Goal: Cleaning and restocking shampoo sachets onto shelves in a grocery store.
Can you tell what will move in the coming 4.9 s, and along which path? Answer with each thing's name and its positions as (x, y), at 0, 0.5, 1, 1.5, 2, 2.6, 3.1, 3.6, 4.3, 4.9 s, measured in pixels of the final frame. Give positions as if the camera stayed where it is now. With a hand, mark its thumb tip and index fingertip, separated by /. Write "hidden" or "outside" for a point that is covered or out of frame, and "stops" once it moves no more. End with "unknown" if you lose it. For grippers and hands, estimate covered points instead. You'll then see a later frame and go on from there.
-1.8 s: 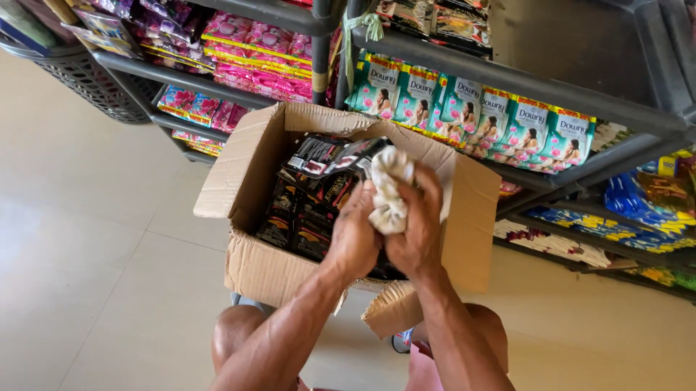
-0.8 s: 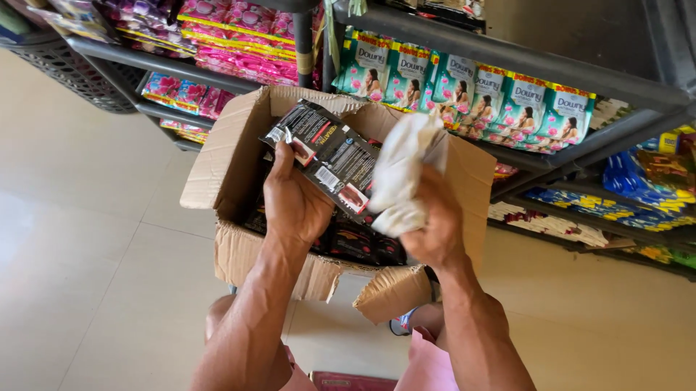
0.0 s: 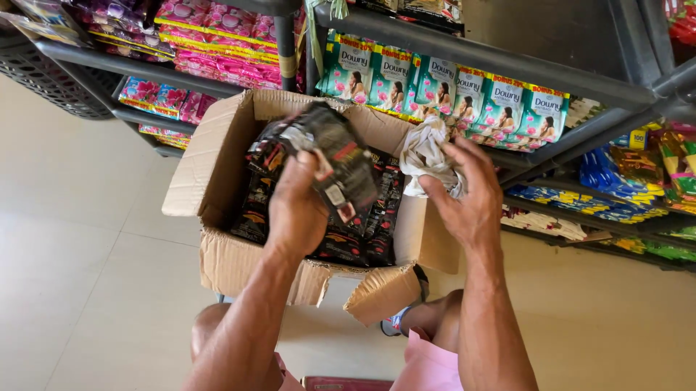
white cleaning cloth: (428, 157) (339, 241) stops
black Keratin sachet strip: (329, 161) (384, 190) (333, 155) (359, 186) (352, 162) (397, 154) (392, 95) (391, 73) (313, 182) (317, 179)
left hand: (306, 154)/(328, 152) (378, 220)/(386, 206) (334, 177)/(334, 164) (394, 224)/(361, 230) (382, 202)/(368, 199) (343, 208)/(350, 157) (370, 220)/(351, 151) (356, 185)/(361, 167) (225, 141)/(271, 137) (225, 149)/(264, 137)
right hand: (420, 183)/(441, 149) (432, 209)/(430, 178) (391, 223)/(383, 179) (410, 194)/(407, 182) (400, 199)/(408, 143) (451, 135)/(462, 112) unknown

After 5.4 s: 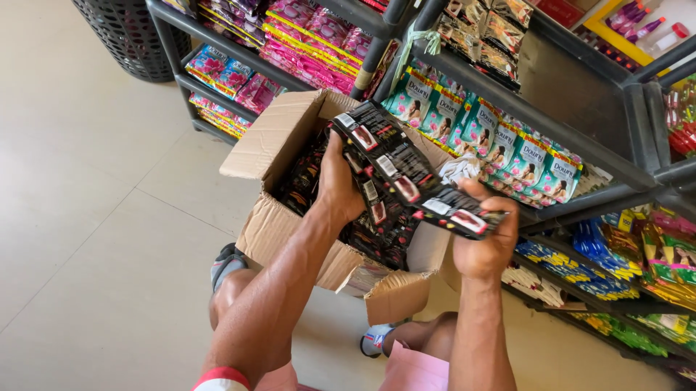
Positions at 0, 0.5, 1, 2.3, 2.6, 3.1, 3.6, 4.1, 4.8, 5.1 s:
black Keratin sachet strip: (405, 174) (404, 174) (386, 177) (402, 177) (419, 179) (453, 182) (477, 194) (473, 193) (552, 90) (534, 90)
left hand: (333, 120)/(367, 129) (337, 123)/(379, 135) (352, 130)/(365, 136) (387, 142)/(404, 155) (426, 168)/(417, 143) (444, 206)/(429, 170) (429, 231)/(430, 209) (431, 226)/(418, 195) (420, 247)/(425, 224) (428, 257)/(430, 231)
right hand: (472, 211)/(485, 208) (488, 186)/(493, 188) (444, 216)/(437, 201) (409, 191)/(419, 189) (435, 180)/(443, 181) (469, 178)/(470, 166) (516, 185)/(510, 177) (503, 185)/(504, 181) (584, 52)/(573, 66) (546, 68)/(556, 77)

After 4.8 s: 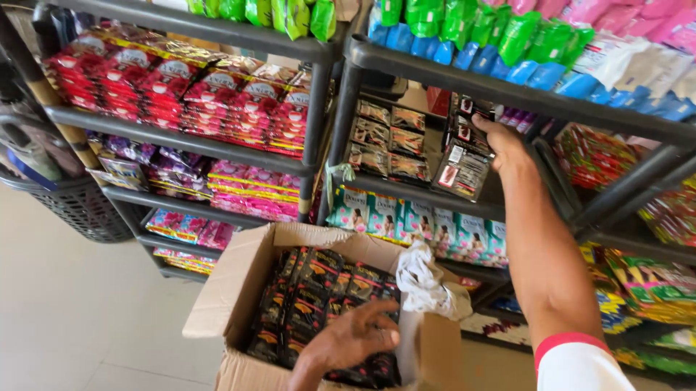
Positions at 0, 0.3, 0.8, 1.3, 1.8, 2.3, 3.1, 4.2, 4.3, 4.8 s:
white cleaning cloth: (426, 282) (426, 282) (426, 282) (426, 282) (426, 282) (426, 282) (426, 282) (481, 274) (479, 273) (471, 282)
black Keratin sachet strip: (465, 152) (453, 155) (448, 153) (448, 150) (449, 145) (448, 148) (458, 163) stops
black Keratin sachet strip: hidden hidden hidden hidden hidden hidden hidden (304, 303) (307, 302) (370, 286)
left hand: (395, 340)/(397, 310) (404, 349)/(403, 317) (403, 346)/(404, 317) (402, 342)/(401, 315) (392, 331)/(395, 307) (398, 339)/(398, 314) (322, 282)/(314, 267) (315, 305)/(291, 288) (311, 305)/(295, 290) (370, 294)/(367, 289)
right hand: (474, 119)/(473, 129) (452, 138)/(466, 140) (452, 156)/(461, 153) (459, 161)/(467, 155) (458, 135)/(478, 125) (456, 127)/(470, 115) (421, 247)/(422, 224) (449, 263)/(457, 255) (443, 263)/(451, 254) (430, 271)/(429, 259)

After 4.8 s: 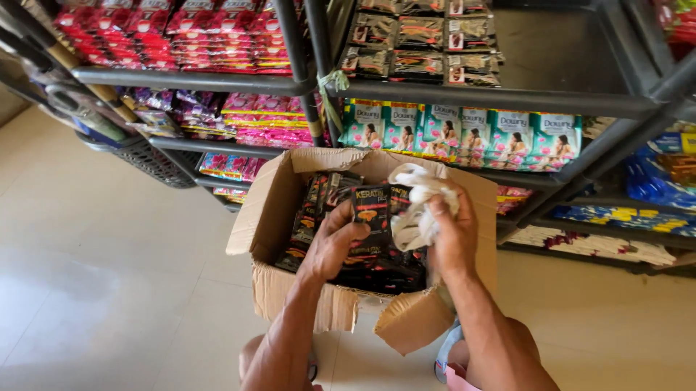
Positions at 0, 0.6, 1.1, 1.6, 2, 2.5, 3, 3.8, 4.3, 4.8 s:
white cleaning cloth: (419, 204) (380, 181) (399, 211) (408, 180) (390, 209) (412, 219) (410, 190) (391, 192) (380, 213) (428, 190)
black Keratin sachet strip: (370, 223) (379, 237) (314, 204) (389, 234) (372, 245) (381, 217) (386, 231) (367, 234) (324, 224) (342, 216)
left hand: (369, 231)/(366, 226) (354, 216)/(375, 201) (288, 200)/(292, 178) (365, 221)/(400, 200) (358, 215)/(360, 186) (370, 224)/(370, 187) (376, 249)/(386, 210) (368, 213)/(381, 221) (277, 195)/(322, 182) (320, 205)/(346, 198)
right hand: (434, 198)/(437, 185) (387, 204)/(387, 177) (398, 202)/(396, 195) (406, 196)/(405, 183) (392, 223)/(394, 209) (412, 227)/(411, 219) (407, 203)/(399, 190) (376, 216)/(384, 183) (355, 232)/(361, 204) (402, 190)/(420, 177)

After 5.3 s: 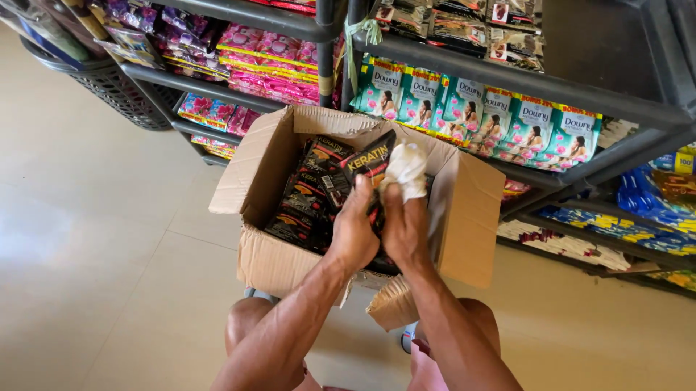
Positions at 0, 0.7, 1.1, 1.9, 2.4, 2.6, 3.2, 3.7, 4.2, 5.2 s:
white cleaning cloth: (406, 172) (422, 182) (403, 176) (431, 174) (419, 164) (378, 194) (421, 203) (391, 194) (393, 185) (432, 169)
black Keratin sachet strip: (370, 174) (358, 172) (355, 170) (351, 176) (370, 184) (353, 172) (356, 190) (351, 186) (367, 187) (386, 174)
left hand: (363, 175)/(368, 169) (296, 159)/(345, 142) (381, 182)/(395, 171) (323, 151)/(370, 146) (394, 180)/(410, 194) (366, 181)/(389, 176) (293, 154)/(358, 137) (365, 176)/(391, 179) (343, 168)/(378, 162) (396, 186)/(409, 158)
right hand: (391, 188)/(395, 157) (397, 191)/(401, 176) (393, 186)/(408, 159) (405, 175)/(403, 171) (414, 186)/(427, 153) (374, 214)/(373, 190) (391, 212)/(395, 197) (383, 211)/(383, 196) (382, 208)/(384, 193) (413, 197)/(414, 179)

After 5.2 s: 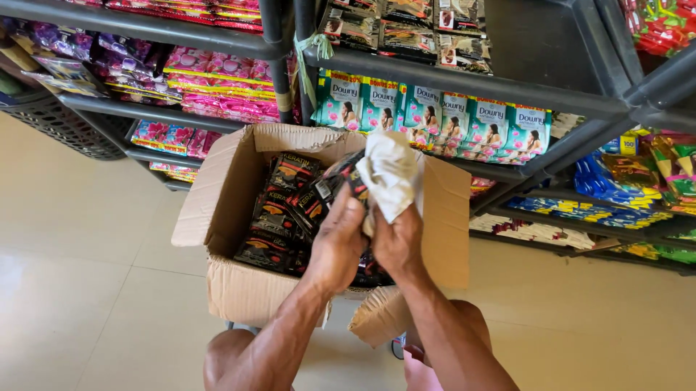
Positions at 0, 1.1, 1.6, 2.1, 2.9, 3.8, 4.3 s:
white cleaning cloth: (388, 174) (397, 191) (413, 187) (377, 173) (403, 186) (375, 212) (391, 200)
black Keratin sachet strip: (344, 182) (339, 203) (340, 194) (343, 208) (322, 199) (318, 195) (331, 191)
left hand: (353, 195)/(365, 165) (305, 182)/(343, 171) (353, 216)/(363, 242) (326, 193)/(360, 187) (293, 198)/(327, 164) (307, 187)/(318, 174) (322, 198)/(340, 176)
right hand: (372, 203)/(372, 185) (393, 184)/(386, 188) (387, 186)/(394, 171) (362, 182)/(364, 182) (391, 202)/(391, 169) (361, 222)/(355, 195) (370, 201)/(373, 193)

